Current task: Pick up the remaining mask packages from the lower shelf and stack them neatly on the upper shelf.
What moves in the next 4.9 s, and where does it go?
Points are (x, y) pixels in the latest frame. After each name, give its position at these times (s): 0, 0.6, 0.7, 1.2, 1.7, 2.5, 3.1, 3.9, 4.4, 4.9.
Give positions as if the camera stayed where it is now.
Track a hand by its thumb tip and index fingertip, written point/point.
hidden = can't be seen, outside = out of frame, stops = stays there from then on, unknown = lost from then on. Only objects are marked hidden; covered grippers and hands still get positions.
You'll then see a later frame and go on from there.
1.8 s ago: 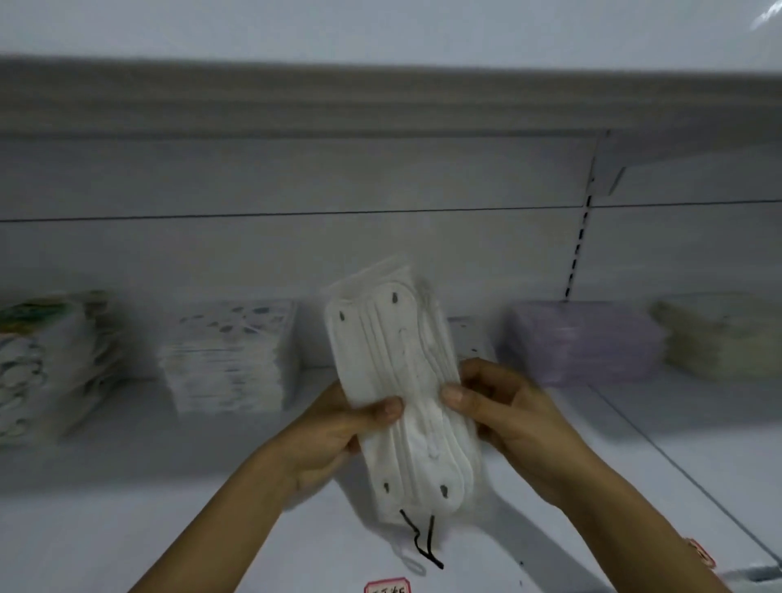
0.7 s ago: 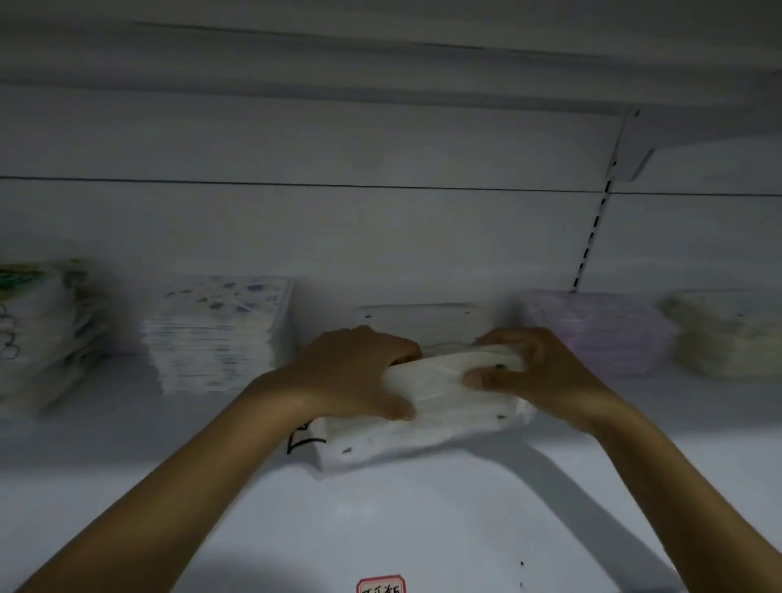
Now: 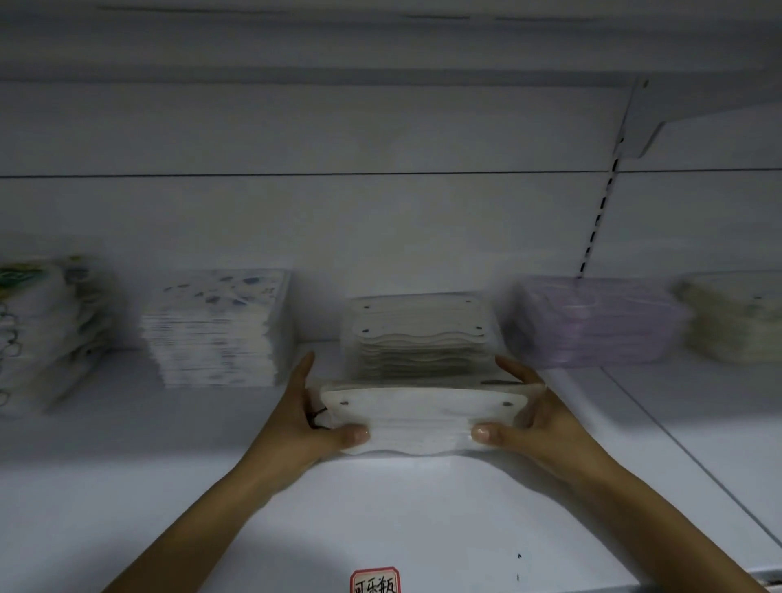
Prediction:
bundle of white mask packets: (424, 416) (411, 400) (411, 400) (414, 406) (413, 387) (412, 327) (422, 391) (414, 292) (422, 309) (439, 306)
left hand: (380, 449)/(323, 342) (371, 431)/(354, 379) (364, 427)/(354, 379) (376, 427)/(354, 381) (371, 422)/(352, 367) (346, 393)/(349, 345) (385, 413)/(356, 371) (386, 297)/(346, 287) (403, 306)/(363, 304) (448, 350)/(423, 272)
right hand: (480, 443)/(485, 357) (483, 410)/(480, 384) (484, 411)/(479, 387) (406, 340)/(395, 337) (397, 332)/(410, 338) (475, 299)/(469, 293) (507, 434)/(484, 366) (457, 285)/(477, 278) (446, 307)/(457, 310) (466, 287)/(493, 285)

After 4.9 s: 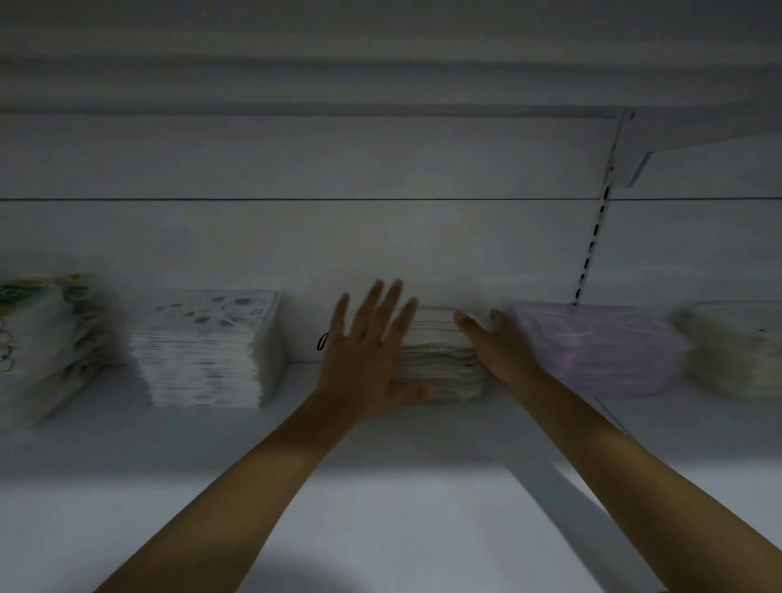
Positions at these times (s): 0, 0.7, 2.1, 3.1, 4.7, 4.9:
bundle of white mask packets: (422, 333) (407, 337) (366, 358) stops
left hand: (433, 377)/(409, 297) (438, 378)/(437, 326) outside outside outside outside
right hand: (455, 312)/(485, 310) (468, 400)/(479, 345) (4, 570)/(33, 472) outside outside outside

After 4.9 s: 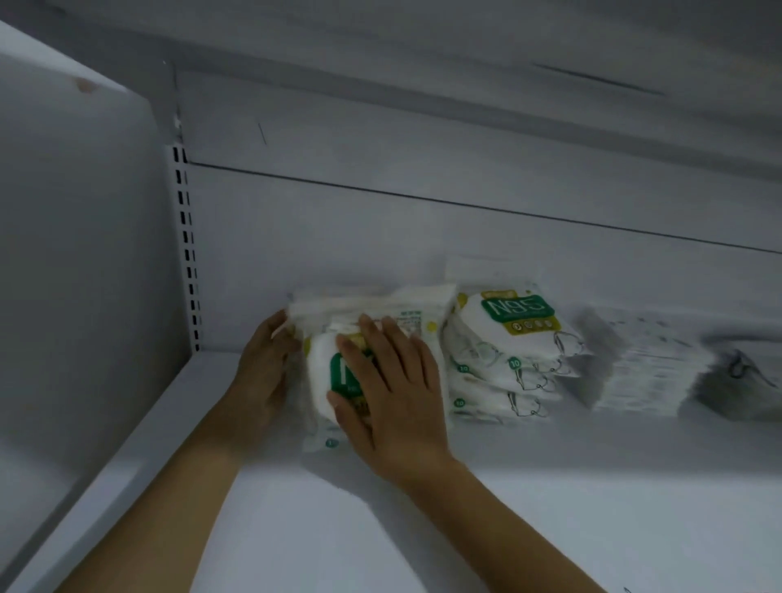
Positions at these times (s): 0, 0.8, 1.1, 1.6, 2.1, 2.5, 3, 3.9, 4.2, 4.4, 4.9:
stack of N95 mask packages: (370, 367) (374, 366) (372, 372) (378, 377) (384, 383) (390, 381) stops
stack of N95 mask packages: (511, 351) (511, 351) (511, 351) (511, 351) (511, 351) (519, 349) (471, 352) (478, 358) (483, 380) (503, 389) (501, 384)
left hand: (304, 334)/(309, 318) (302, 307)/(319, 322) (279, 290)/(270, 277) (387, 401)/(352, 330) (400, 402)/(363, 325) (571, 371)/(534, 316) (558, 353)/(508, 316) (556, 419)/(517, 342) (576, 475)/(544, 362) (584, 461)/(558, 376) (561, 452)/(534, 347)
right hand: (337, 386)/(346, 338) (327, 404)/(341, 354) (345, 378)/(350, 342) (367, 332)/(366, 302) (444, 353)/(437, 317) (595, 346)/(583, 337) (527, 349)/(503, 361) (535, 318)/(506, 329) (514, 341)/(492, 342) (526, 334)/(528, 319) (523, 368)/(521, 327)

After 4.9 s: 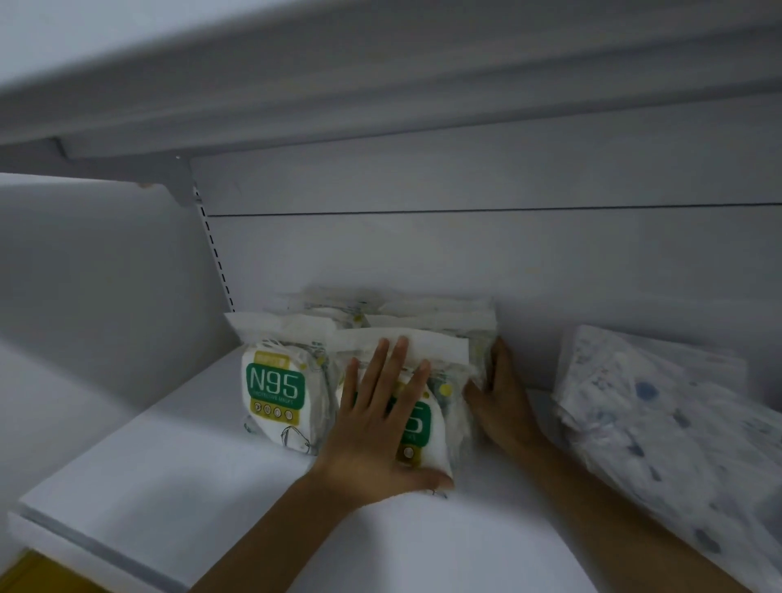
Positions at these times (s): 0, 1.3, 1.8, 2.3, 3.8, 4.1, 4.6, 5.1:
stack of blue-patterned mask packets: (672, 434) (670, 442) (667, 464) (655, 474) (632, 417) (631, 418) (623, 408) (622, 414)
left hand: (453, 475)/(422, 354) (612, 590)/(617, 570) outside/(621, 569) outside/(639, 559) (661, 472)/(567, 376) (642, 458)/(584, 375) (652, 474)/(573, 382) (601, 467)/(569, 429)
right hand: (447, 378)/(471, 334) (499, 288)/(497, 263) (497, 291)/(489, 272) (539, 269)/(531, 250) (689, 476)/(749, 421) (688, 473)/(750, 423) (681, 482)/(742, 418) (690, 495)/(737, 465)

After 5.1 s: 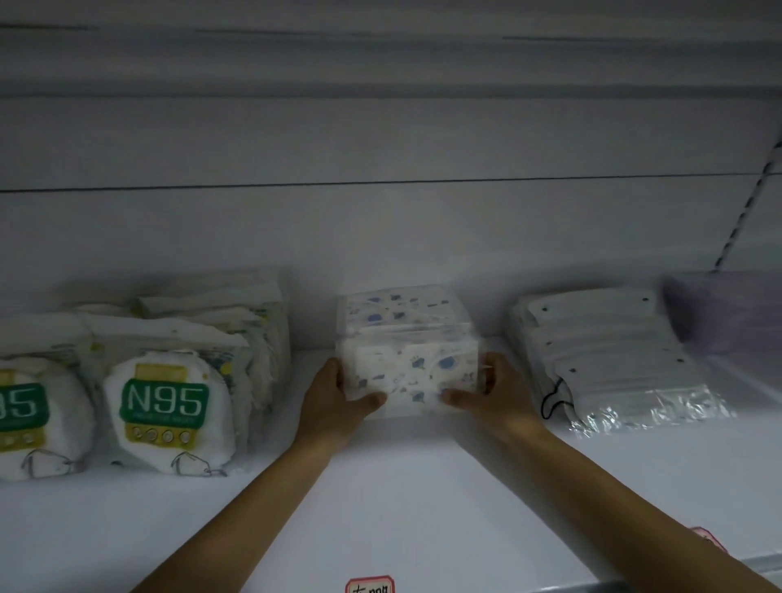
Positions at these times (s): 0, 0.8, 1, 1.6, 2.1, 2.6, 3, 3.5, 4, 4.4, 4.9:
stack of blue-patterned mask packets: (407, 352) (408, 322) (408, 324) (411, 332) (408, 335) (399, 352) (402, 358) (398, 354) (397, 353) (409, 351) (415, 360)
left hand: (383, 395)/(359, 372) (387, 306)/(333, 288) (386, 294)/(351, 310) (393, 341)/(392, 332) (399, 364)/(361, 313) (386, 377)/(312, 314) (399, 381)/(342, 323) (324, 314)/(366, 321) (327, 310)/(363, 319) (400, 321)/(380, 283) (441, 355)/(394, 295)
right hand: (439, 396)/(465, 367) (419, 301)/(444, 301) (418, 298)/(432, 311) (436, 325)/(427, 330) (439, 353)/(432, 307) (439, 351)/(456, 308) (453, 324)/(459, 309) (466, 301)/(420, 317) (457, 294)/(424, 311) (464, 293)/(430, 312) (484, 300)/(455, 312)

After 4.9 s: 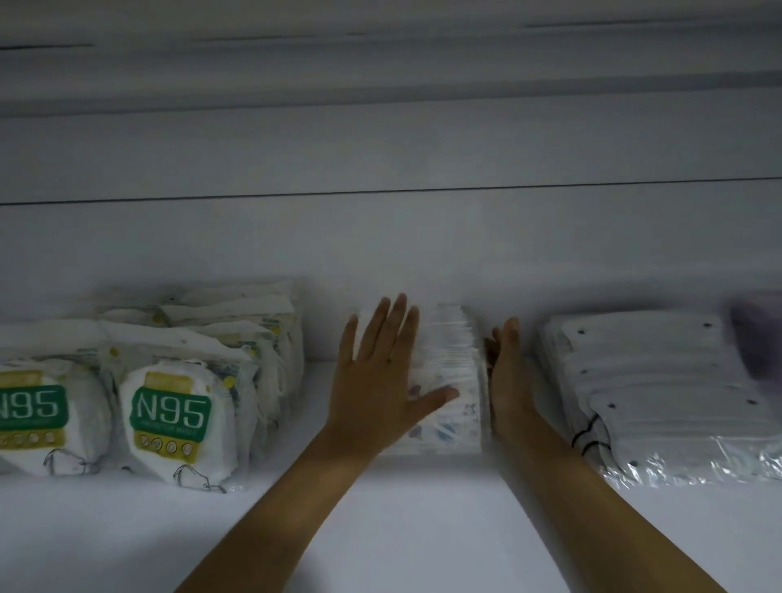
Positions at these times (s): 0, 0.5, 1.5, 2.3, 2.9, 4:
stack of N95 mask packages: (51, 394) (51, 394) (51, 394) (32, 396) (17, 407) (72, 395)
stack of blue-patterned mask packets: (428, 381) (413, 383) (399, 382) stops
left hand: (454, 379)/(408, 310) (333, 333)/(357, 343) (383, 394)/(366, 334) (87, 409)/(85, 349) (38, 375)/(11, 323) (96, 408)/(78, 349)
right hand: (509, 319)/(478, 329) (487, 316)/(436, 339) (397, 364)/(417, 304) (120, 442)/(139, 381) (121, 435)/(150, 370) (90, 363)/(106, 339)

